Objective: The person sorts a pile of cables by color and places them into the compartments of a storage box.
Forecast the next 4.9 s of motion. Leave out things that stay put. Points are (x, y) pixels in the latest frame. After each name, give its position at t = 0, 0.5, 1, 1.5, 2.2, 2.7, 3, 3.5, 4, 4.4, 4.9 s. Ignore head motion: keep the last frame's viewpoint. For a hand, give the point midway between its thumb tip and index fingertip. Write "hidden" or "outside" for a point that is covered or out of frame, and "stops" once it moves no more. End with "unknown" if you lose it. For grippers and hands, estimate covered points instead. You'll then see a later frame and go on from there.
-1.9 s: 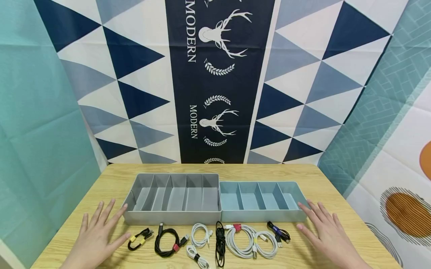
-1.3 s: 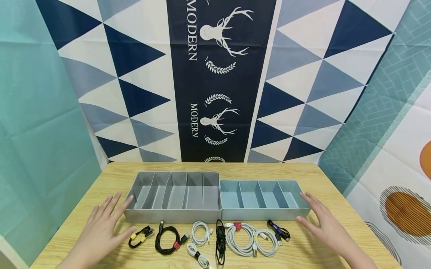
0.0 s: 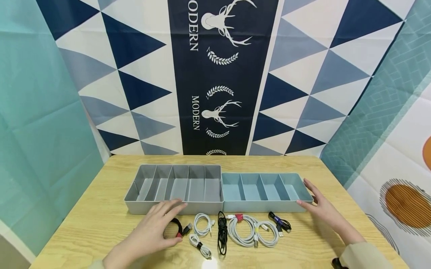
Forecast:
small black cable with yellow ties: (144, 228) (144, 228) (144, 228) (144, 228) (143, 229) (142, 228) (144, 222) (153, 209) (162, 195) (168, 186) (178, 177)
left hand: (191, 221) (174, 230) (153, 232) (146, 235) (144, 233) (145, 230) (147, 224) (155, 210) (164, 198) (171, 189) (181, 180)

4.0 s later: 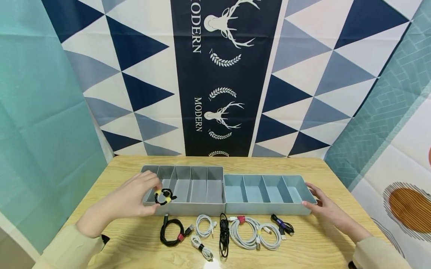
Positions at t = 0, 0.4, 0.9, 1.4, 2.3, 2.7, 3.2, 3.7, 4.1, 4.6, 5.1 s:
small black cable with yellow ties: (164, 197) (170, 187) (180, 179) (192, 174) (209, 176) (212, 177) (214, 180) (215, 184) (214, 186) (213, 194) (213, 194)
left hand: (166, 199) (173, 190) (183, 181) (195, 176) (213, 177) (217, 178) (219, 180) (222, 183) (221, 183) (221, 181) (217, 179)

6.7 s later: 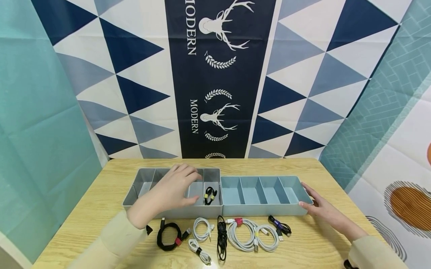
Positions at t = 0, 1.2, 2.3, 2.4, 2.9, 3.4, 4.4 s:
left hand: (207, 189) (185, 214) (175, 233) (175, 234) (174, 237) (175, 239) (173, 240)

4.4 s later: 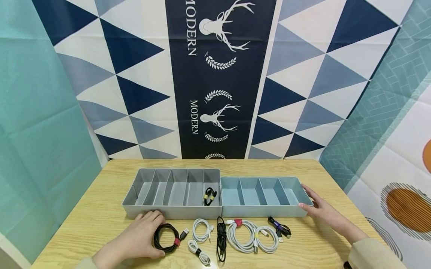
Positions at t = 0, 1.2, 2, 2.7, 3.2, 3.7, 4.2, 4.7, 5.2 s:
coiled black cable with red tie: (167, 237) (170, 226) (171, 211) (172, 197) (172, 187) (180, 182) (184, 182) (190, 181) (191, 181)
left hand: (172, 241) (175, 227) (176, 212) (177, 198) (178, 188) (185, 183) (189, 183) (193, 182) (196, 180)

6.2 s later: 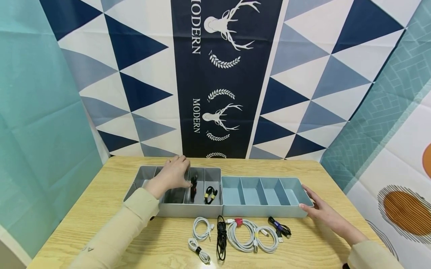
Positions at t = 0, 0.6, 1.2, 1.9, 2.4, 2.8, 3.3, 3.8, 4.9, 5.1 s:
coiled black cable with red tie: (193, 188) (201, 194) stops
left hand: (197, 180) (199, 179) (203, 179) (210, 186) (217, 196) (222, 207) (226, 225) (230, 242) (227, 254) (227, 254)

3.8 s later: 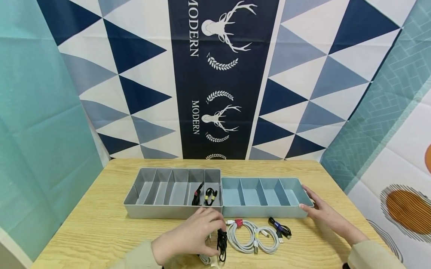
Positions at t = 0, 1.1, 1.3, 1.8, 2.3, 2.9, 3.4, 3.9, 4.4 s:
long thin black cable bundle: (222, 241) (221, 241) (222, 241) (222, 238) (220, 233) (216, 229) (213, 224) (211, 216) (209, 209)
left hand: (229, 242) (227, 255) (227, 255) (227, 245) (226, 235) (225, 226) (223, 220) (219, 212) (217, 204)

